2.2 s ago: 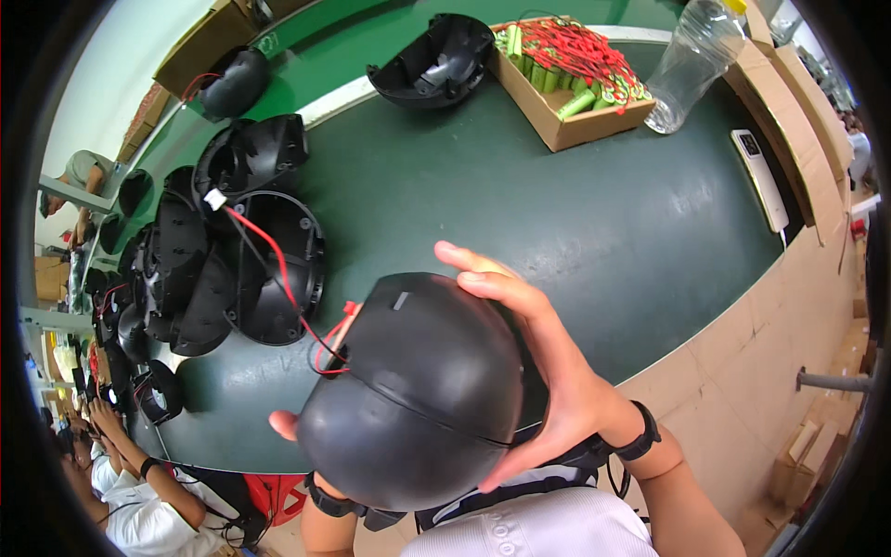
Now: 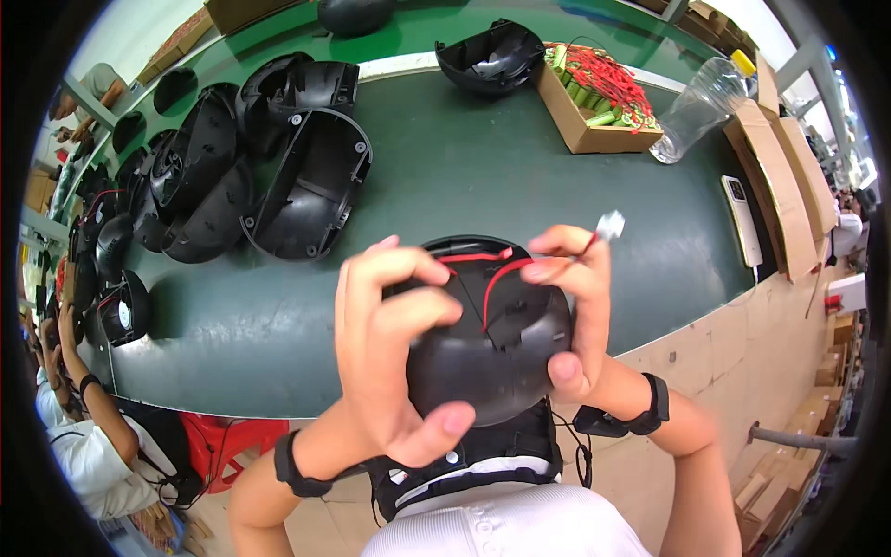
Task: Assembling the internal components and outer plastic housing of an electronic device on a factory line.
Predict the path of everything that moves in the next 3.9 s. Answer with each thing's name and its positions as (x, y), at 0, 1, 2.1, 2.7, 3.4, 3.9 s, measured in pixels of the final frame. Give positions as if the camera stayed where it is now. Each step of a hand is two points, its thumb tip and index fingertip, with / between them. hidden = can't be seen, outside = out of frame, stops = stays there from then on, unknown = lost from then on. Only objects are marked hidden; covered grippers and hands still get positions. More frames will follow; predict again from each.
round black assembled housing: (487, 334) (318, 20) (278, 8) stops
left hand: (482, 411)/(446, 322) (348, 414)/(296, 327) (310, 391)/(297, 374) (310, 371)/(302, 363) (165, 319)/(103, 331) (206, 335)/(113, 313)
right hand: (540, 361)/(535, 275) (355, 139)/outside (439, 45)/(449, 20) (514, 124)/(507, 101) (162, 72)/(165, 54) (143, 276)/(139, 248)

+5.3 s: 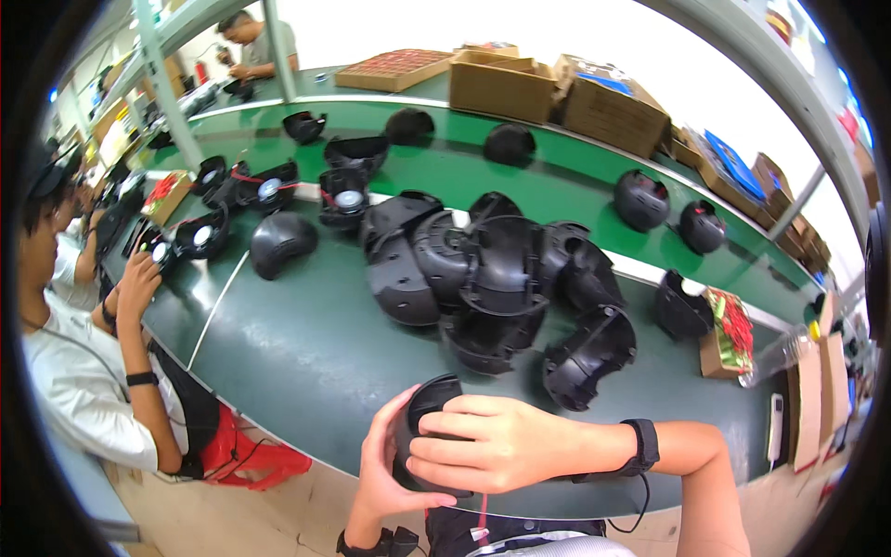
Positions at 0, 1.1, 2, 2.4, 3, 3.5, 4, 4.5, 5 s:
black half shell with speaker: (429, 432) (558, 465) (564, 437) (609, 444) (609, 464) stops
green battery with wires: hidden hidden hidden hidden hidden (710, 303) (756, 279) (767, 278) (716, 263)
left hand: (459, 506)/(408, 392) (548, 512)/(548, 460) (563, 499)/(545, 458) (582, 515)/(584, 475) (584, 508)/(570, 498) (586, 506)/(575, 496) (583, 507)/(573, 496) (577, 507)/(561, 498) (572, 507)/(563, 497)
right hand: (456, 467)/(427, 453) (578, 493)/(574, 493) (566, 514)/(574, 499) (608, 529)/(616, 518) (717, 313)/(709, 304) (717, 306)/(715, 297) (752, 284)/(753, 275) (761, 286)/(764, 276) (718, 275)/(721, 264)

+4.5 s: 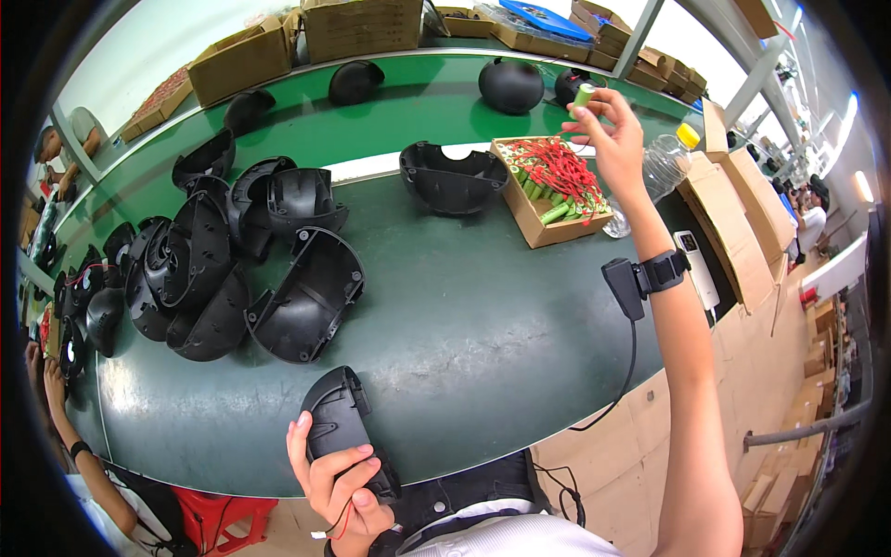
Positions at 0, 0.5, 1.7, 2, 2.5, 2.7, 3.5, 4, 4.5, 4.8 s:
green battery with wires: (583, 97) (484, 108) (534, 191) (527, 181) (520, 177) (527, 180) (534, 169) (525, 158) (527, 169) (526, 168)
right hand: (576, 110)/(578, 98) (491, 120)/(495, 107) (559, 141)/(544, 127) (532, 128)/(534, 131) (542, 110)/(542, 139) (540, 128)/(549, 147) (549, 137)/(548, 132) (537, 122)/(537, 121) (533, 120)/(534, 125) (540, 124)/(533, 133)

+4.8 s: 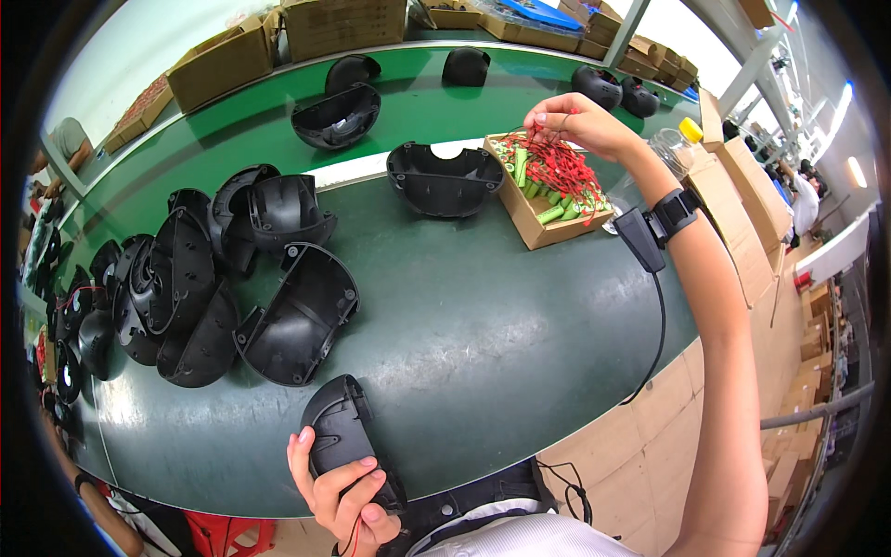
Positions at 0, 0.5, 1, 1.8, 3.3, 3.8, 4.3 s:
green battery with wires: (521, 166) (521, 169) (521, 157) (521, 166) (562, 196) (426, 370) (408, 434)
left hand: (367, 497)/(371, 482) (369, 496)/(371, 480) (368, 496)/(371, 479) (373, 492)/(379, 473) (378, 488)/(383, 466) (372, 486)/(386, 467) (283, 479)/(332, 474)
right hand: (534, 119)/(526, 128) (540, 135)/(535, 133) (550, 130)/(549, 122) (555, 128)/(550, 121) (568, 140)/(567, 134) (454, 337)/(448, 314) (436, 434)/(417, 411)

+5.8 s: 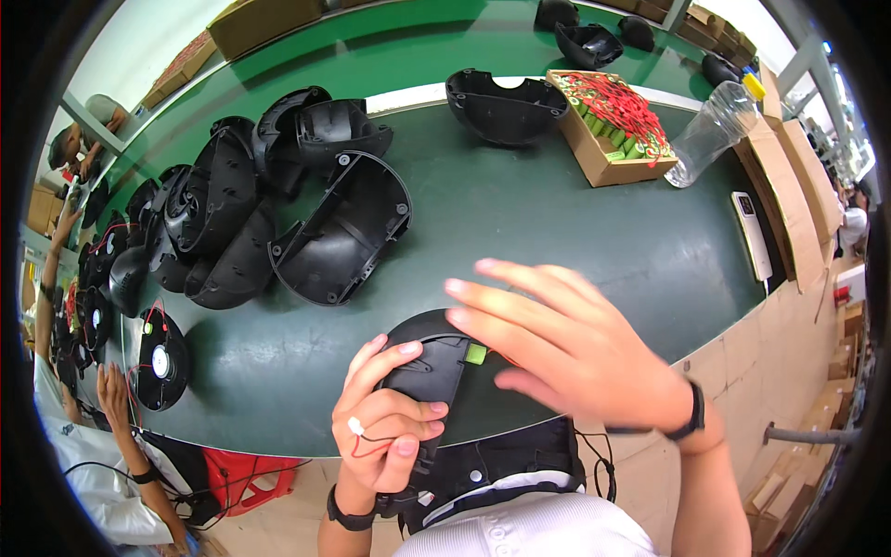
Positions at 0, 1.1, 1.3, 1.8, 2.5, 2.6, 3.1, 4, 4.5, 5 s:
black half shell with speaker: (422, 379) (424, 363) (419, 361) (393, 357) (435, 380) (434, 381) (441, 380) (394, 372) (408, 366) (418, 357)
black half shell with screw posts: (343, 228) (343, 228) (343, 228) (343, 228) (343, 228) (343, 228) (343, 228) (462, 330) (478, 364) (490, 352)
left hand: (422, 431)/(438, 427) (410, 419)/(427, 425) (408, 417)/(425, 424) (420, 418)/(438, 398) (426, 424)/(452, 373) (425, 424)/(452, 372) (434, 435)/(459, 383) (368, 434)/(375, 379) (399, 417)/(411, 366) (398, 417)/(420, 365)
right hand: (515, 361)/(493, 321) (512, 351)/(522, 343) (522, 354)/(531, 355) (468, 407)/(482, 392) (482, 356)/(445, 307) (481, 356)/(444, 307) (479, 355)/(443, 316) (491, 403)/(494, 342) (494, 352)/(464, 287) (501, 360)/(471, 297)

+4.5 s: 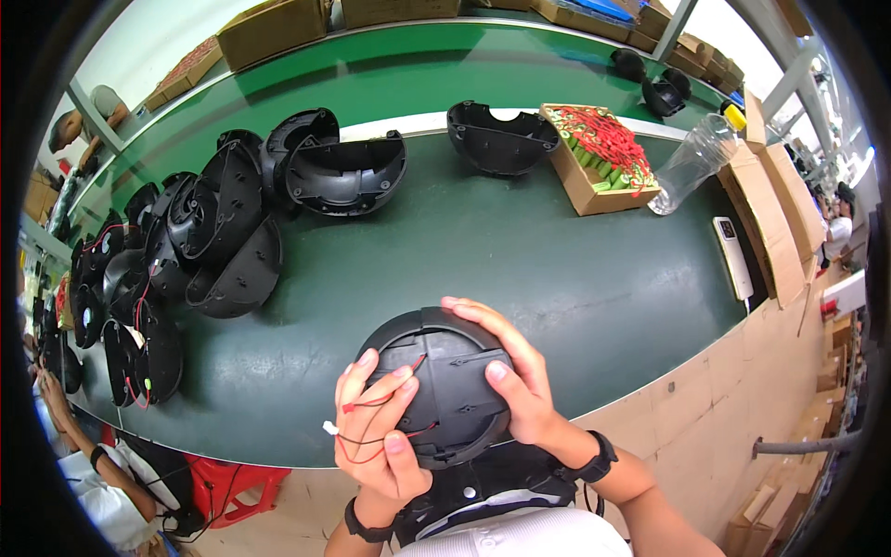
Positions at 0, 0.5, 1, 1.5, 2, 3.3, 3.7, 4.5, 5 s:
black half shell with speaker: (397, 387) (402, 400) (376, 357) (398, 334) (418, 313) stops
black half shell with screw posts: (466, 384) (478, 374) (402, 401) (374, 396) (351, 392) hidden hidden hidden hidden
black open half shell: (663, 96) (663, 96) (663, 96) (663, 96) (678, 121) hidden hidden hidden hidden
black domed half shell: (677, 82) (677, 82) (677, 82) (677, 82) (677, 82) (704, 94) (702, 96) (684, 88) (689, 93)
black domed half shell: (628, 64) (628, 64) (628, 64) (628, 64) (628, 64) (628, 64) (628, 64) (667, 86) (664, 87)
left hand: (399, 428)/(409, 381) (398, 428)/(418, 380) (448, 429)/(398, 362) (383, 425)/(320, 367) outside (320, 304)/(303, 294) (311, 203)/(298, 194) (293, 251)/(280, 238) (263, 385)/(246, 367)
right hand: (488, 368)/(459, 309) (493, 376)/(466, 318) (449, 365)/(440, 292) (708, 85)/(698, 86) (681, 135)/(680, 131) (683, 85)/(693, 81) (694, 94)/(701, 90) (667, 80)/(673, 84) (652, 78)/(668, 75)

